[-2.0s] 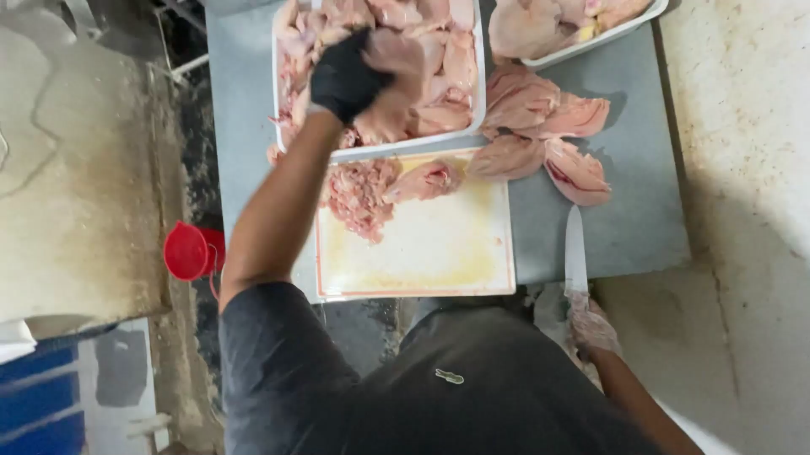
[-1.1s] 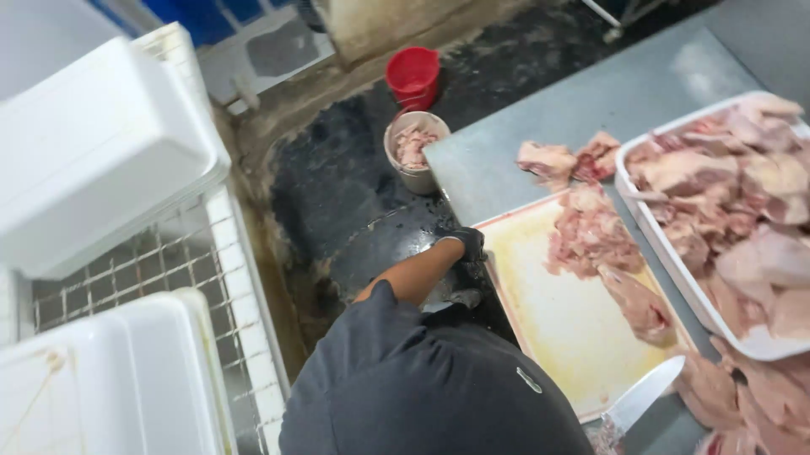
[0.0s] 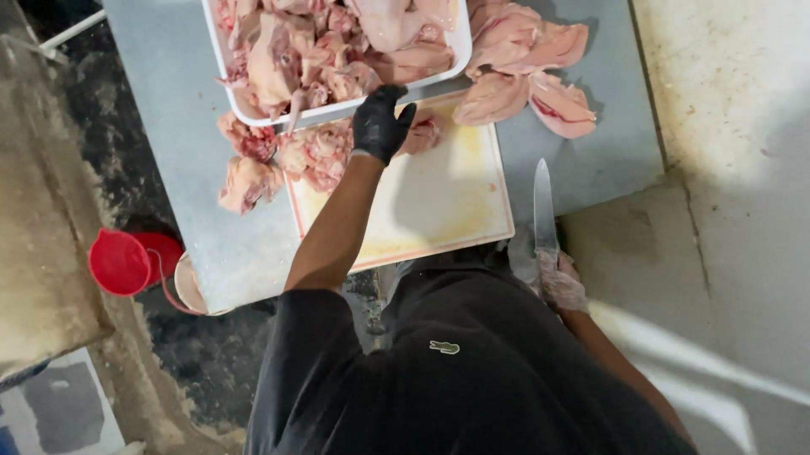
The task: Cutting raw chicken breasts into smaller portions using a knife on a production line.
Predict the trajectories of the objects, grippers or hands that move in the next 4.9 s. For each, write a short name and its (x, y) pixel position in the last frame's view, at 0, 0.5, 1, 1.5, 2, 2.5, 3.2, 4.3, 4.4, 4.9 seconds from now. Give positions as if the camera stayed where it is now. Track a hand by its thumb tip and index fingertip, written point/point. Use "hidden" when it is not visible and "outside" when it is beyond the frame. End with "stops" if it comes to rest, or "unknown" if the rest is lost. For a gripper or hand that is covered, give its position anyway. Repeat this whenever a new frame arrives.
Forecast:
large kitchen knife: (545, 221) (581, 247) (586, 231) (553, 203) (545, 211) (523, 195) (456, 217) (516, 221) (513, 220) (486, 214)
boneless chicken breast: (434, 10) outside (432, 16) (442, 170) (442, 170) (440, 176) (417, 188) stops
small chicken tenderloin: hidden hidden hidden hidden hidden hidden (408, 173) (474, 161) (471, 172) (468, 170)
left hand: (413, 104)/(404, 87) outside (422, 9)/(416, 2) (433, 153)/(418, 122) (426, 134)/(422, 106) (429, 185)/(420, 160) (412, 179)/(406, 181) (462, 194)/(485, 161) (458, 216)/(472, 180) (473, 187)/(473, 158)
right hand: (540, 272)/(538, 263) (596, 280)/(584, 285) (586, 245)/(604, 247) (558, 241)/(565, 240) (552, 245)/(564, 245) (514, 245)/(533, 235) (460, 251)/(477, 250) (513, 249)/(512, 252) (509, 249)/(509, 253) (490, 240)/(484, 253)

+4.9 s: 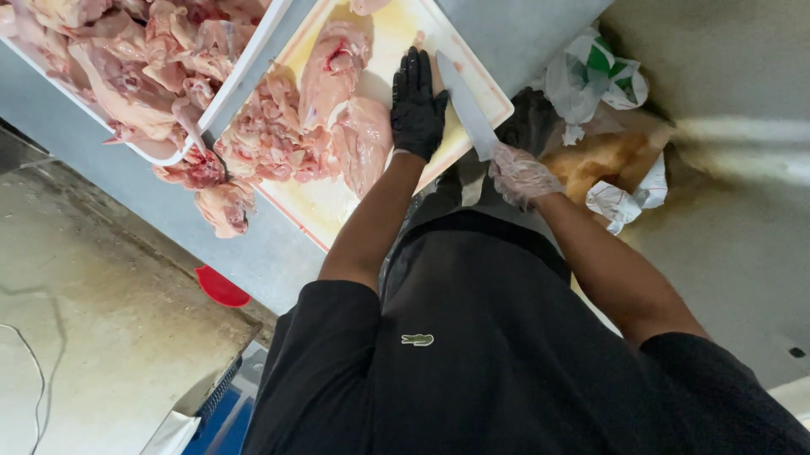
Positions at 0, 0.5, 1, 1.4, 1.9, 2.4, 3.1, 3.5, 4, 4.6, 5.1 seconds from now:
large kitchen knife: (472, 118) (463, 120) (464, 154) (471, 162) (493, 165) (458, 126) (457, 133) (491, 139) (578, 91) (548, 103) (503, 129)
small chicken tenderloin: (428, 71) (428, 74) (433, 82) (440, 79) (434, 97) (423, 95) (426, 94) (431, 86) (527, 44) (454, 89) (459, 81)
left hand: (444, 88)/(424, 53) (444, 93)/(427, 53) (440, 90)/(429, 55) (445, 83)/(430, 47) (439, 90)/(440, 81) (419, 99)/(413, 80) (414, 94)/(411, 75) (431, 83)/(419, 76) (520, 42)/(514, 29) (452, 132)/(437, 97) (444, 114)/(448, 105)
right hand: (491, 146)/(490, 165) (480, 139)/(472, 158) (483, 174)/(485, 182) (493, 184)/(497, 193) (530, 196)/(530, 202) (474, 161)/(473, 169) (479, 173)/(477, 179) (510, 179)/(509, 179) (578, 144)/(568, 141) (551, 148)/(560, 157) (539, 147)/(538, 161)

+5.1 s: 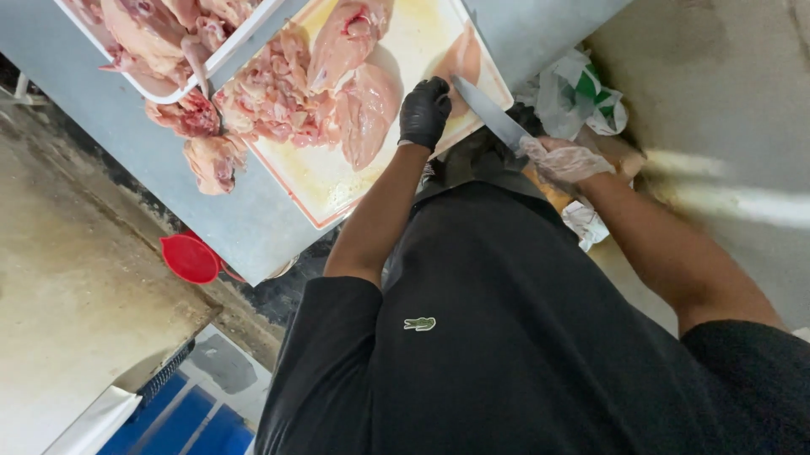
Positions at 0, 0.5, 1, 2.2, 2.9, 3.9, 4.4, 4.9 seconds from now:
large kitchen knife: (495, 119) (491, 143) (501, 118) (497, 139) (490, 140) (495, 144) (501, 132) (501, 121)
small chicken trimming: hidden hidden hidden (442, 117) (433, 111) (422, 112) (422, 119) (210, 80)
left hand: (441, 98)/(446, 90) (426, 89)/(432, 89) (446, 120)/(446, 93) (448, 125)/(440, 102) (435, 122)/(433, 116) (418, 140)/(410, 109) (424, 131)/(430, 122) (239, 100)/(243, 85)
right hand: (527, 138)/(523, 155) (518, 159)/(519, 159) (538, 143)/(531, 148) (544, 182)/(553, 169) (517, 171)/(534, 173) (527, 183)/(547, 177) (526, 178)/(548, 167) (530, 167)/(540, 163)

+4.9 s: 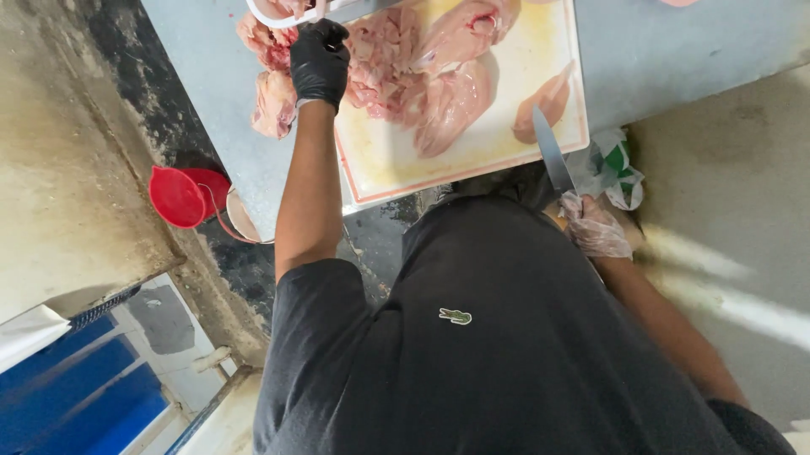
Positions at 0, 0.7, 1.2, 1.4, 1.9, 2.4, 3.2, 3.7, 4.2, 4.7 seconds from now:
large kitchen knife: (553, 157) (603, 143) (621, 163) (630, 159) (631, 170) (607, 156) (557, 155) (544, 113) (526, 131) (506, 129)
boneless chicken breast: (452, 104) (452, 104) (452, 104) (452, 104) (458, 90) (517, 111) (530, 110) (551, 103) (572, 103) (582, 101)
small chicken tenderloin: (543, 107) (545, 103) (536, 120) (607, 86) (648, 76) stops
left hand: (333, 48)/(345, 35) (541, 98)/(542, 64) (543, 119)/(554, 104) (582, 98)/(612, 77) (480, 93)/(478, 52) (540, 139)/(569, 105) (518, 147)/(541, 114) (518, 149)/(542, 115) (521, 147)/(548, 118) (522, 143)/(549, 118)
right hand: (568, 206)/(575, 207) (595, 195)/(604, 192) (605, 198)/(609, 207) (619, 205)/(616, 214) (604, 199)/(615, 207) (581, 203)/(588, 198) (561, 198)/(548, 195) (545, 153)/(539, 161) (542, 173)/(533, 177) (521, 164)/(516, 179)

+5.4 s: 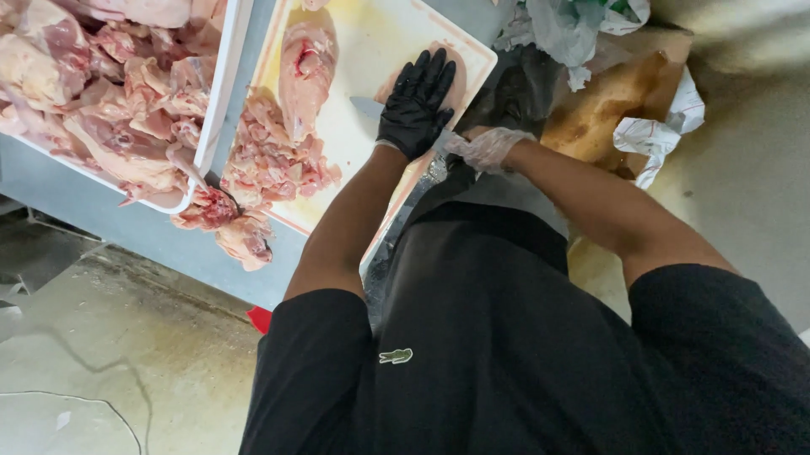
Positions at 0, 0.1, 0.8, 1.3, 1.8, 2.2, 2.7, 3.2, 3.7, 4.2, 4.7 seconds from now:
large kitchen knife: (415, 126) (422, 140) (453, 149) (469, 180) (479, 149) (549, 82) (511, 86) (515, 81) (490, 57) (480, 66) (481, 87)
boneless chicken breast: (424, 91) (427, 103) (447, 151) (447, 151) (447, 151) (455, 140) (450, 86) (446, 75) (451, 70) (450, 71) (447, 77)
thin chicken breast slice: hidden hidden (455, 109) (459, 112) (488, 38) outside stops
left hand: (449, 106)/(450, 65) (450, 107)/(450, 66) (450, 88)/(452, 51) (454, 80)/(457, 66) unknown
right hand: (459, 151)/(470, 157) (459, 155)/(465, 161) (475, 159)/(482, 165) (520, 194)/(514, 185) (522, 168)/(524, 161) (566, 132)/(569, 134) (536, 122)/(536, 140) (543, 103)/(555, 129) (520, 80)/(528, 112) (513, 97)/(524, 112) (511, 104)/(523, 115)

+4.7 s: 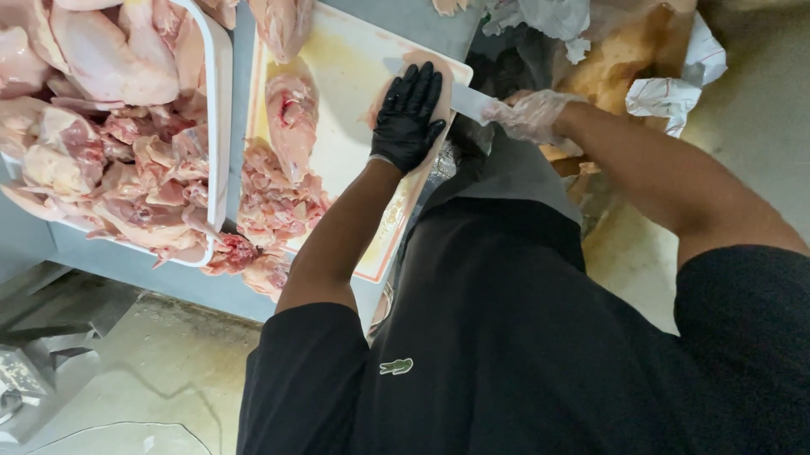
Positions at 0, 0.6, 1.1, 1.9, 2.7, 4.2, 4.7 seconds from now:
large kitchen knife: (453, 95) (418, 106) (426, 130) (442, 167) (491, 111) (451, 118) (423, 120)
boneless chicken breast: (411, 99) (419, 94) (417, 96) (414, 119) (414, 119) (419, 106) (418, 102)
thin chicken breast slice: hidden hidden hidden (432, 80) (432, 16) (441, 16) hidden
left hand: (440, 115)/(436, 74) (442, 114)/(442, 73) (443, 117)/(442, 74) (432, 78)/(445, 46) (413, 64)/(402, 6) (438, 120)/(439, 81) (439, 120)/(441, 82)
right hand: (485, 108)/(502, 114) (456, 119)/(473, 132) (467, 144)/(475, 151) (497, 179)/(497, 180) (521, 155)/(525, 158) (473, 130)/(485, 147) (453, 139)/(463, 158)

